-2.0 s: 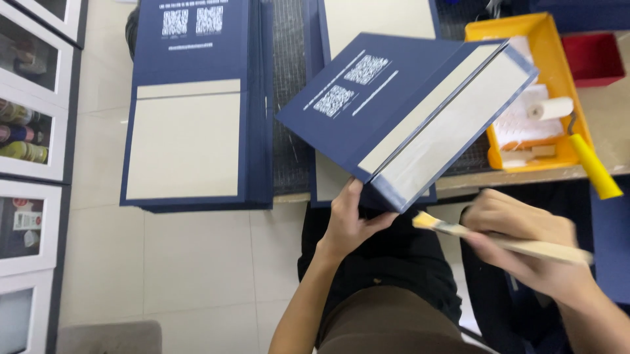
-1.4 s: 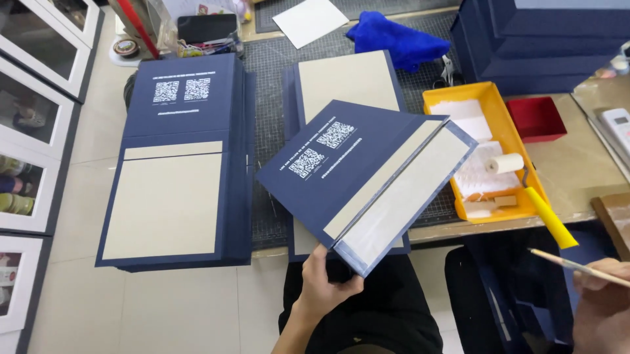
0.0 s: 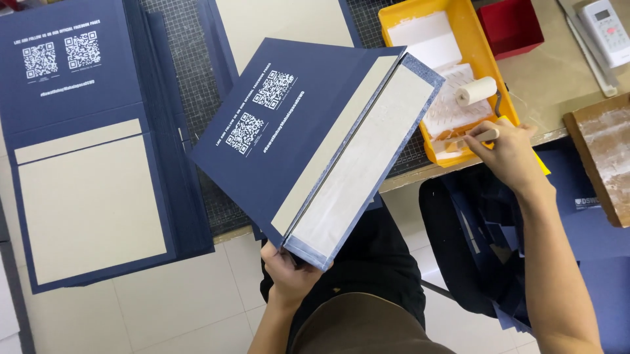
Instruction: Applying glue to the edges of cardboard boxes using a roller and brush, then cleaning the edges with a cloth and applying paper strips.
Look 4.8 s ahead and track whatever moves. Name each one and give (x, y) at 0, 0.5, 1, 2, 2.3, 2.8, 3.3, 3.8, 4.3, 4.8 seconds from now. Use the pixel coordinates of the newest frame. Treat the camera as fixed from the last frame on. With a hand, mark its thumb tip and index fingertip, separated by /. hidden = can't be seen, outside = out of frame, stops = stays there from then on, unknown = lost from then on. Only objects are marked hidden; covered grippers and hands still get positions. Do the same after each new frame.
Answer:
navy cardboard box with QR-code cover: (317, 149) (312, 150) (302, 156) (302, 156) (302, 156) (300, 155) (301, 156) (300, 157) (298, 158) (292, 158)
wooden-handled glue brush: (482, 137) (534, 127) (545, 107) (503, 123) (505, 129) (500, 120) (467, 103) (482, 115) (514, 129) (431, 211)
left hand: (328, 249)/(281, 233) (315, 254)/(268, 230) (289, 265)/(241, 235) (290, 253)/(248, 236) (289, 254)/(248, 235) (291, 255)/(249, 236) (291, 252)/(248, 233) (291, 251)/(250, 234) (292, 255)/(250, 236) (287, 251)/(247, 237)
right hand: (466, 140)/(471, 145) (537, 108)/(534, 122) (590, 86)/(566, 110) (481, 101)/(483, 108) (497, 110)/(498, 116) (491, 95)/(498, 102) (457, 88)/(459, 89) (464, 100)/(464, 105) (512, 115)/(510, 119) (414, 190)/(415, 191)

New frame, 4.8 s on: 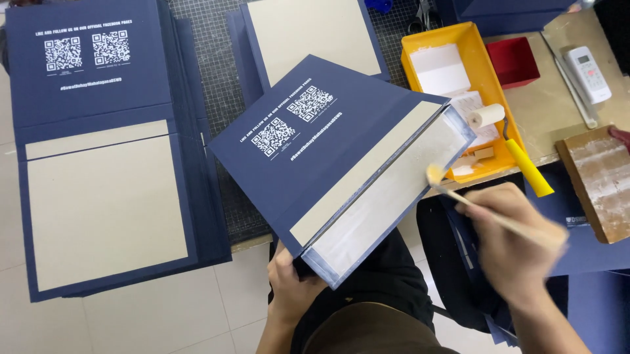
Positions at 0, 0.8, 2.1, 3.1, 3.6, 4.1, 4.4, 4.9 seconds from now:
wooden-handled glue brush: (494, 215) (537, 189) (485, 191) (492, 142) (464, 164) (465, 171) (569, 108) (535, 137)
left hand: (331, 256)/(297, 240) (337, 259)/(299, 240) (343, 255)/(302, 234) (344, 258)/(303, 236) (345, 261)/(303, 236) (346, 263)/(304, 237) (344, 261)/(303, 235) (342, 257)/(305, 235)
right hand: (476, 195)/(476, 197) (550, 195)/(519, 187) (483, 180)/(466, 196) (504, 126)/(486, 138) (457, 149)/(448, 155) (479, 157)/(452, 183) (574, 95)/(566, 99) (528, 132)/(529, 130)

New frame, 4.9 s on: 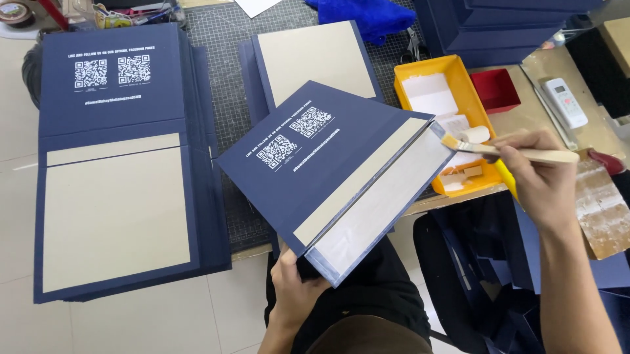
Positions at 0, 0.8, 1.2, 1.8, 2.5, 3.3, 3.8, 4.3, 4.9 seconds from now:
wooden-handled glue brush: (509, 152) (537, 165) (467, 199) (398, 294) (457, 204) (418, 247) (458, 165) (441, 166) (528, 150)
right hand: (503, 148)/(504, 146) (522, 157)/(520, 162) (460, 191)/(461, 189) (382, 300)/(393, 280) (451, 193)/(446, 195) (411, 248)/(425, 256) (456, 153)/(446, 171) (449, 157)/(439, 162) (537, 145)/(531, 149)

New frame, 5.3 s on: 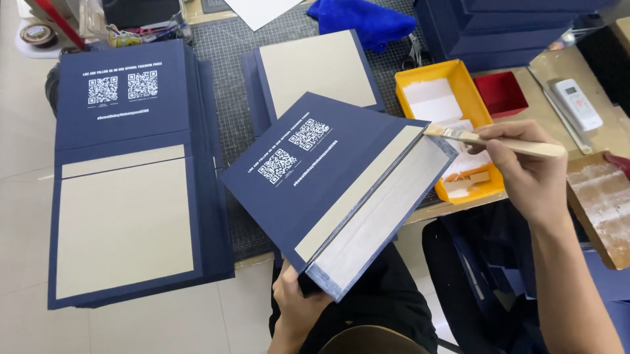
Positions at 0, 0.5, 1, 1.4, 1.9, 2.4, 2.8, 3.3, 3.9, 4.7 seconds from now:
wooden-handled glue brush: (495, 142) (528, 171) (363, 308) (360, 329) (405, 308) (495, 200) (544, 188) (489, 180) (483, 180) (482, 223)
right hand: (492, 140)/(486, 135) (516, 169)/(510, 163) (353, 318)/(350, 293) (348, 338)/(348, 322) (401, 311)/(389, 295) (497, 186)/(474, 199) (536, 182)/(536, 185) (483, 172)/(485, 178) (466, 171)/(467, 175) (473, 215)/(470, 211)

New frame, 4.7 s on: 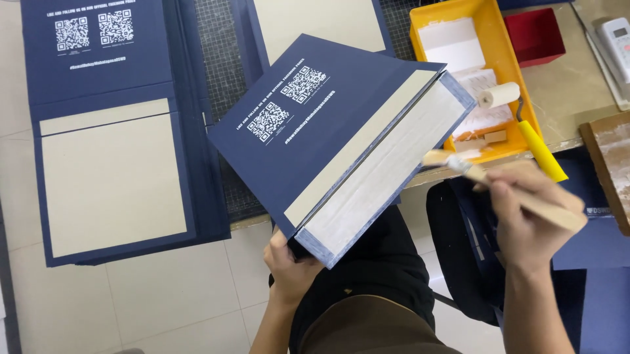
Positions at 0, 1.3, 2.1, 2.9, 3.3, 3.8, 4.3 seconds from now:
wooden-handled glue brush: (504, 190) (439, 242) (518, 140) (516, 124) (522, 131) (457, 251) (426, 265)
left hand: (329, 240)/(291, 223) (333, 240)/(295, 219) (312, 241)/(285, 232) (315, 243)/(285, 231) (318, 239)/(285, 226) (334, 245)/(292, 224) (334, 244)/(292, 224)
right hand: (494, 180)/(491, 176) (430, 236)/(425, 227) (509, 137)/(507, 140) (501, 124)/(504, 140) (509, 131)/(518, 147) (448, 252)/(450, 243) (418, 271)/(426, 271)

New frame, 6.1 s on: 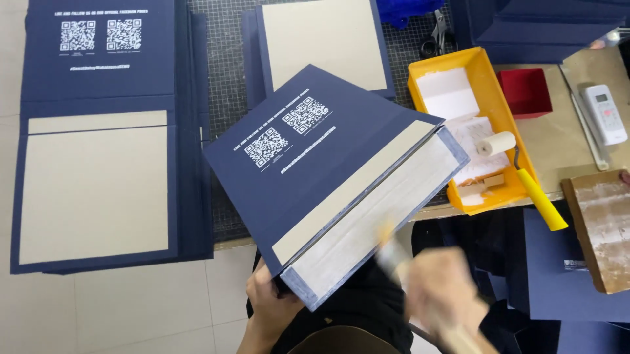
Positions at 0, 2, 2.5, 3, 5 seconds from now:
navy cardboard box with QR-code cover: (335, 180) (233, 185) hidden hidden hidden
wooden-handled glue brush: (423, 293) hidden hidden hidden (496, 204)
bright blue cloth: (406, 9) (406, 9) (406, 9) outside hidden
left hand: (317, 279)/(279, 260) (128, 270)/(85, 246) unknown
right hand: (424, 245)/(425, 251) (466, 177)/(460, 162) (437, 5)/outside outside outside

